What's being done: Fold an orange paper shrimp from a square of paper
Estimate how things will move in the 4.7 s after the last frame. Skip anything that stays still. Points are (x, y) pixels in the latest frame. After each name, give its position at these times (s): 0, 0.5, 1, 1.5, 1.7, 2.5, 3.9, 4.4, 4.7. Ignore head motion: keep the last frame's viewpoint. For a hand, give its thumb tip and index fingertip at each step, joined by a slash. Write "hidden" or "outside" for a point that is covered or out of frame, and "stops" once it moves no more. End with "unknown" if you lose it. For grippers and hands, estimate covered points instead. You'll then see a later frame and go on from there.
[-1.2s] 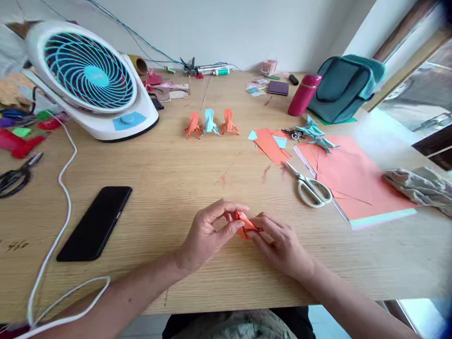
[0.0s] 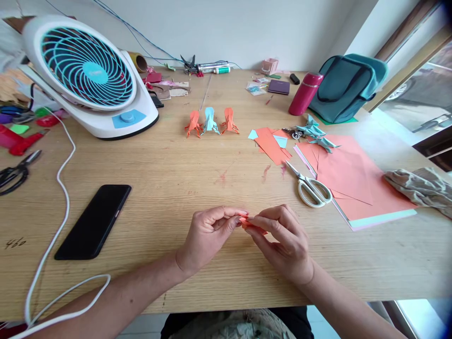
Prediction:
left hand: (242, 218)/(249, 216) (241, 219)/(248, 220) (242, 218)/(247, 219) (241, 221)/(249, 219) (241, 222)/(248, 221) (242, 225)/(247, 223) (233, 222)/(239, 224) (238, 220)/(238, 219) (242, 220)/(239, 221)
right hand: (251, 227)/(247, 220) (250, 226)/(243, 222) (248, 231)/(239, 224) (253, 225)/(246, 224) (252, 224)/(247, 226) (252, 225)/(247, 227) (255, 227)/(254, 229) (260, 223)/(256, 223) (258, 224)/(254, 224)

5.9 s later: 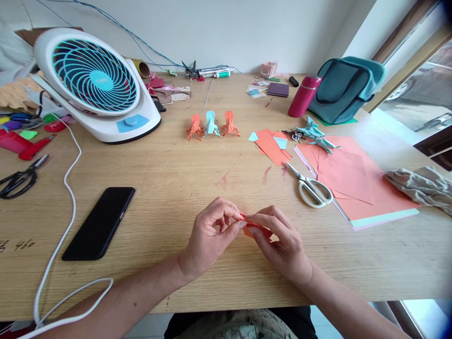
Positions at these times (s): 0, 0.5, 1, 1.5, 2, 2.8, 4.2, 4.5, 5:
partly folded orange paper shrimp: (254, 227) (254, 229) (254, 231) (255, 235) (255, 233) (260, 228) (261, 227) (259, 226) (262, 220)
right hand: (254, 226)/(244, 220) (254, 228)/(243, 221) (254, 229)/(244, 224) (252, 230)/(244, 227) (251, 229)/(245, 225) (251, 224)/(250, 228) (255, 224)/(249, 223) (257, 225)/(246, 222) (256, 222)/(255, 216)

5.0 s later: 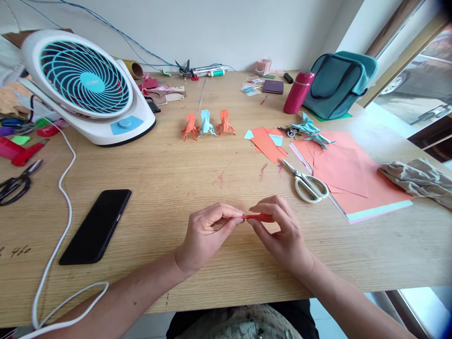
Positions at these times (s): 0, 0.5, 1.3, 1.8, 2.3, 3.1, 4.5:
partly folded orange paper shrimp: (257, 218) (255, 210) (250, 223) (248, 229) (248, 230) (246, 228) (250, 225)
left hand: (240, 218)/(244, 220) (235, 212)/(235, 215) (243, 223)/(246, 225) (247, 225)/(243, 231) (244, 225)/(244, 234) (243, 222)/(238, 228) (239, 221)/(236, 226)
right hand: (252, 219)/(250, 214) (263, 211)/(261, 213) (256, 218)/(253, 220) (251, 221)/(249, 227) (252, 227)/(252, 233) (257, 223)/(255, 225) (260, 221)/(258, 225)

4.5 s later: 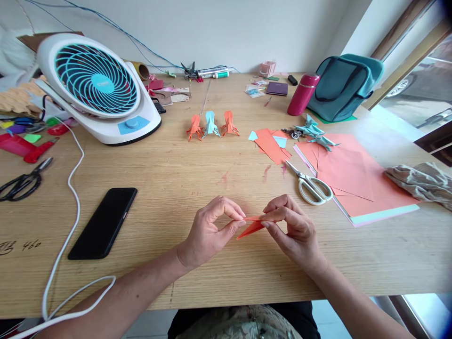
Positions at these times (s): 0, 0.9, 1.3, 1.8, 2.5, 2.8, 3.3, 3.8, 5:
partly folded orange paper shrimp: (254, 225) (258, 227) (260, 222) (255, 207) (253, 212) (244, 224) (242, 217) (242, 209) (248, 189)
left hand: (244, 220)/(240, 225) (249, 225)/(249, 228) (244, 216)/(238, 225) (246, 213)/(239, 220) (252, 221)/(246, 224) (251, 215)/(238, 224) (247, 204)/(237, 215) (246, 192)/(235, 203) (247, 191)/(235, 200)
right hand: (264, 221)/(262, 225) (264, 221)/(261, 225) (259, 227)/(262, 202) (254, 215)/(258, 219) (246, 225)/(251, 227) (242, 235)/(253, 244) (242, 237)/(257, 245) (245, 232)/(254, 246) (253, 185)/(258, 200)

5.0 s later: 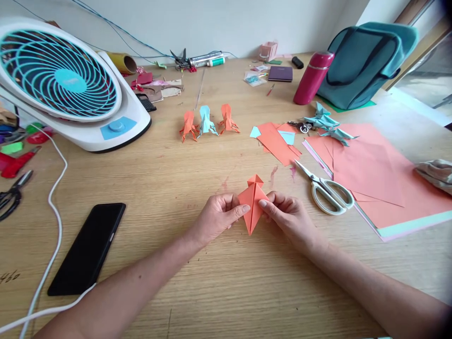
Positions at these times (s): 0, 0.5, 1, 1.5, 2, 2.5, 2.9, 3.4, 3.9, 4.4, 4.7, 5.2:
partly folded orange paper shrimp: (253, 202) (249, 204) (256, 226) (241, 214) (246, 221) (247, 230) (248, 230) (247, 229) (244, 230) (245, 229) stops
left hand: (252, 207)/(237, 216) (249, 207)/(240, 214) (258, 220)/(252, 231) (235, 186)/(239, 191) (248, 209)/(247, 205) (241, 219)/(250, 226) (248, 234)/(250, 229) (240, 234)/(249, 228) (231, 238)/(244, 233) (231, 239)/(242, 235) (232, 238)/(247, 232) (243, 227)/(246, 233)
right hand: (259, 200)/(266, 216) (265, 197)/(261, 210) (265, 211)/(261, 210) (255, 214)/(254, 219) (256, 215)/(254, 214) (262, 228)/(254, 226) (266, 228)/(252, 227) (262, 229)/(248, 228) (261, 230)/(252, 232) (266, 234)/(254, 233) (266, 234)/(255, 233) (264, 230)/(259, 234)

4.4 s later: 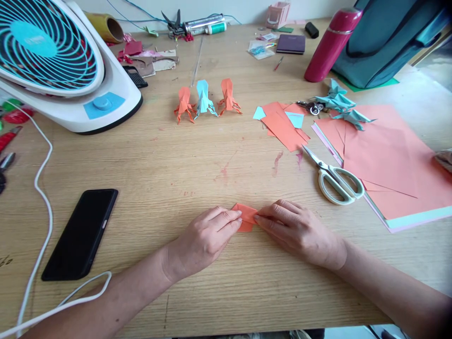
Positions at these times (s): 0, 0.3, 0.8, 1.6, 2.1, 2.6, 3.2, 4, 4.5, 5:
partly folded orange paper shrimp: (245, 218) (246, 216) (248, 218) (249, 219) (246, 217) (237, 239) (244, 248) (260, 236) (276, 247) (275, 248)
left hand: (230, 228)/(242, 224) (232, 227)/(247, 221) (243, 216)/(246, 222) (240, 213)/(244, 218) (243, 214)/(250, 208) (250, 205)/(254, 199) (253, 222)/(251, 226) (250, 223)/(257, 214) (262, 223)/(265, 215) (255, 232)/(256, 227)
right hand: (268, 224)/(255, 222) (267, 223)/(255, 223) (265, 219)/(260, 223) (261, 209)/(257, 214) (266, 207)/(258, 210) (278, 195)/(272, 193) (261, 219)/(260, 221) (266, 214)/(262, 214) (264, 219)/(260, 214) (263, 245)/(265, 227)

